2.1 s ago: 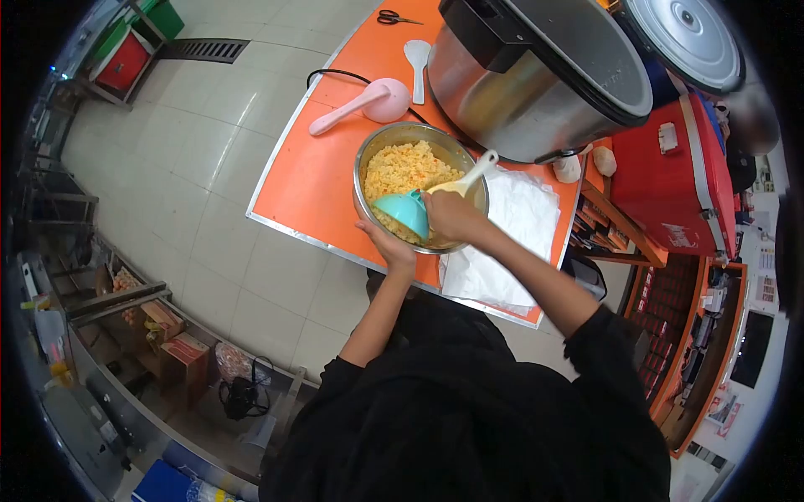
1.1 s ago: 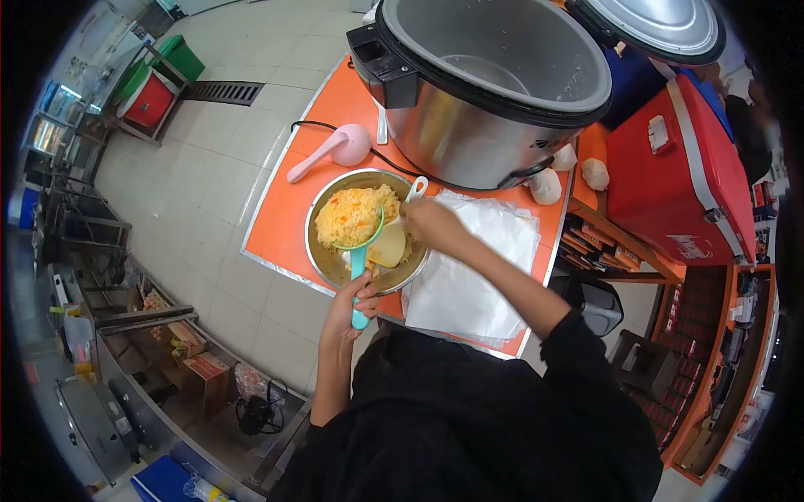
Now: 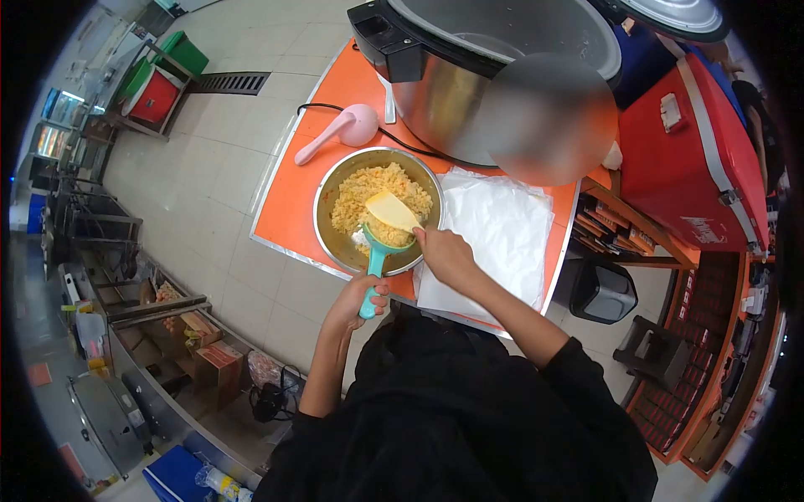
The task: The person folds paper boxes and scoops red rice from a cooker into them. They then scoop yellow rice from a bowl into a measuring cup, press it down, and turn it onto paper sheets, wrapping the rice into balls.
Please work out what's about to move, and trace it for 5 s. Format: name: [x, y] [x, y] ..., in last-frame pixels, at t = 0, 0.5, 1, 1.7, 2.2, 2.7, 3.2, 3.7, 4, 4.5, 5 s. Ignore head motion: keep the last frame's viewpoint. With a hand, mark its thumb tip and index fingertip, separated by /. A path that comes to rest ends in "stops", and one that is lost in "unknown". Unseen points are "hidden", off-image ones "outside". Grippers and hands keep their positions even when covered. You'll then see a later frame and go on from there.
teal measuring scoop: [382, 243] [384, 242] [362, 233] [363, 232] [348, 227] [375, 243] [504, 238] [493, 240] [548, 158] [366, 204] [366, 204]
cream rice paddle: [398, 216] [395, 203] [393, 222] [384, 208] [379, 210] [383, 221] [386, 230] stops
molded yellow rice ball: [389, 230] [391, 226] [366, 211] [366, 214] [350, 206] [378, 213] [500, 241] [480, 243] [492, 250] stops
left hand: [384, 279]/[380, 276] [383, 278]/[379, 279] [378, 270]/[373, 268] [365, 275]/[364, 273] [360, 265]/[356, 260] [379, 302]/[385, 289] [475, 292]/[458, 246] [457, 294]/[447, 251] [440, 302]/[451, 287] [448, 285]/[450, 277] [467, 298]/[460, 278]
right hand: [416, 229]/[432, 240] [413, 209]/[433, 221] [409, 242]/[420, 261] [405, 226]/[413, 242] [392, 233]/[400, 244] [417, 244]/[411, 230] [525, 236]/[519, 250] [506, 256]/[519, 248] [557, 190]/[565, 179] [448, 279]/[448, 253] [493, 318]/[489, 310]

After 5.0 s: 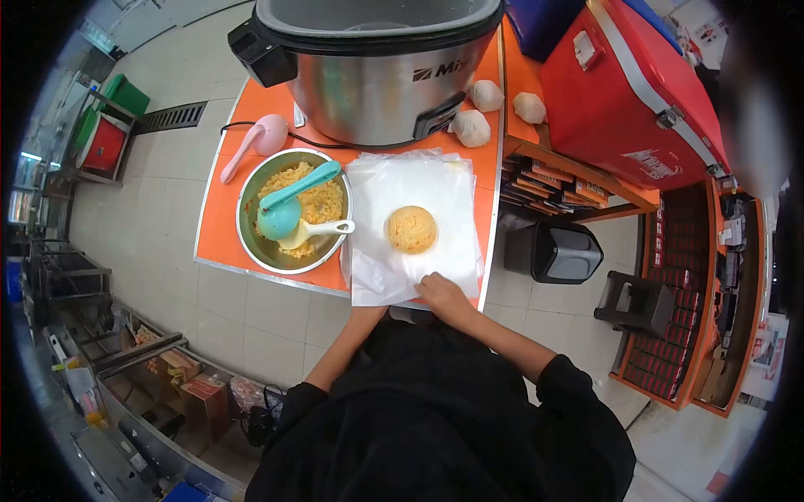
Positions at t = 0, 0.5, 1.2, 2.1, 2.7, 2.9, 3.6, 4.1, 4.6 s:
white wrapping paper sheet: [412, 232] [413, 231] [412, 232] [411, 253] [415, 246] [417, 244] [417, 235] [454, 204] [503, 121]
molded yellow rice ball: [411, 230] [411, 230] [411, 230] [413, 240] [415, 246] [417, 244] [416, 235] [451, 206] [503, 121]
left hand: [395, 279]/[384, 260] [360, 260]/[361, 256] [428, 281]/[418, 247] [410, 263]/[398, 240] [385, 249]/[380, 222] [393, 230]/[399, 215] [400, 249]/[395, 217] [455, 208]/[435, 182] [451, 205]/[423, 160]
right hand: [426, 294]/[421, 287] [472, 245]/[469, 251] [416, 204]/[419, 182] [420, 260]/[414, 238] [442, 258]/[464, 233] [440, 246]/[443, 220] [432, 250]/[442, 222] [451, 214]/[460, 182] [500, 113]/[517, 121]

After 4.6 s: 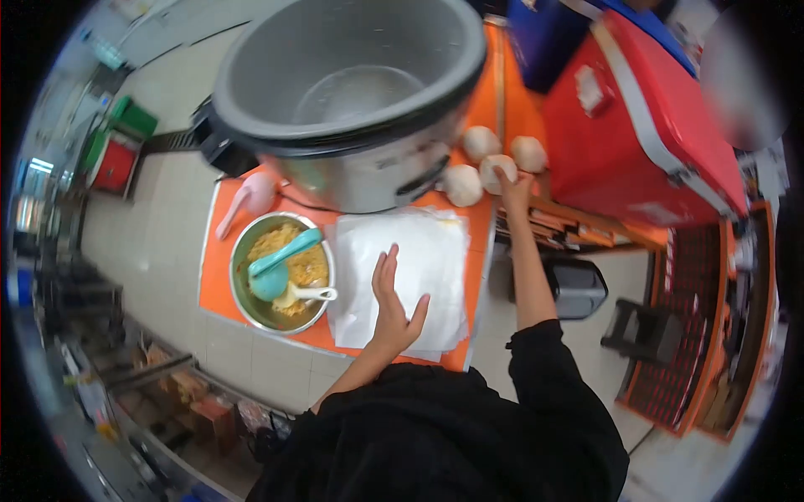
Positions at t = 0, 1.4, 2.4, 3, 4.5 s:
teal measuring scoop: [271, 274] [288, 275] [294, 283] [303, 266] [232, 298]
molded yellow rice ball: hidden hidden hidden [297, 283] [215, 286]
left hand: [424, 296]/[392, 256] [228, 295]/[223, 283] [223, 281]/[220, 271] [216, 280]/[211, 267] [240, 338]/[245, 342]
right hand: [494, 166]/[514, 171] [279, 269]/[285, 258] [280, 273]/[285, 261] [290, 256]/[306, 249] [324, 349]/[309, 343]

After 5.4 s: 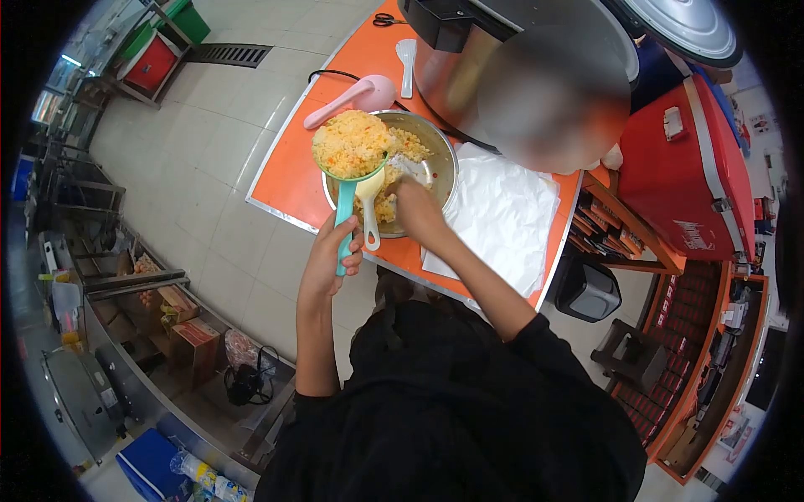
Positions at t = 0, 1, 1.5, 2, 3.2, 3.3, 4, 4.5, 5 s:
teal measuring scoop: [349, 171] [380, 187] [391, 191] [379, 183] [369, 172] [365, 174] [374, 191] [441, 184] [520, 215]
cream rice paddle: [368, 198] [405, 176] [403, 165] [395, 173] [391, 179] [397, 180] [384, 170] stops
molded yellow rice ball: [350, 143] [385, 163] [396, 180] [384, 165] [373, 153] [368, 156] [376, 176] [439, 152] [509, 209]
left hand: [353, 215]/[355, 223] [389, 222]/[385, 224] [392, 234]/[389, 232] [388, 223]/[383, 221] [380, 213]/[376, 211] [373, 216]/[369, 213] [376, 233]/[372, 232] [440, 244]/[444, 238] [479, 256]/[465, 219]
right hand: [395, 200]/[394, 192] [430, 195]/[431, 211] [432, 179]/[443, 190] [420, 183]/[426, 209] [421, 190]/[427, 207] [430, 183]/[433, 200] [410, 187]/[413, 191] [452, 184]/[412, 193] [537, 218]/[525, 235]

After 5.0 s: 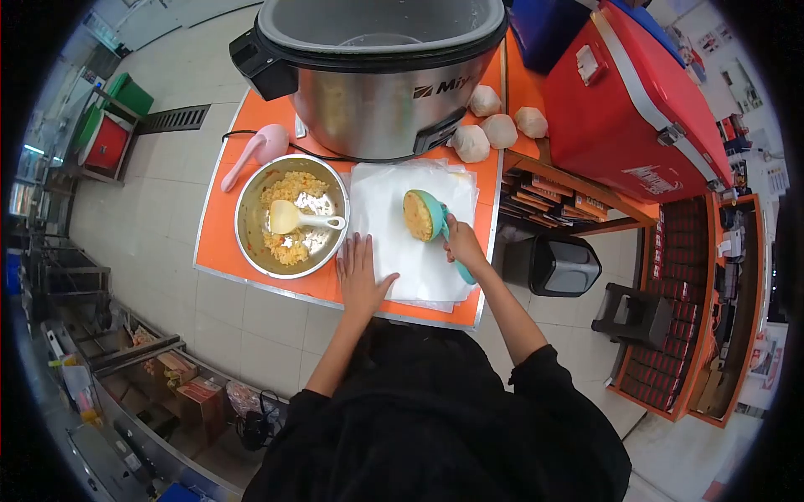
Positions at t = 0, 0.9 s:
teal measuring scoop: [432, 218] [287, 232]
left hand: [394, 272]/[368, 241] [360, 294]/[370, 275]
right hand: [450, 216]/[443, 237] [299, 242]/[302, 224]

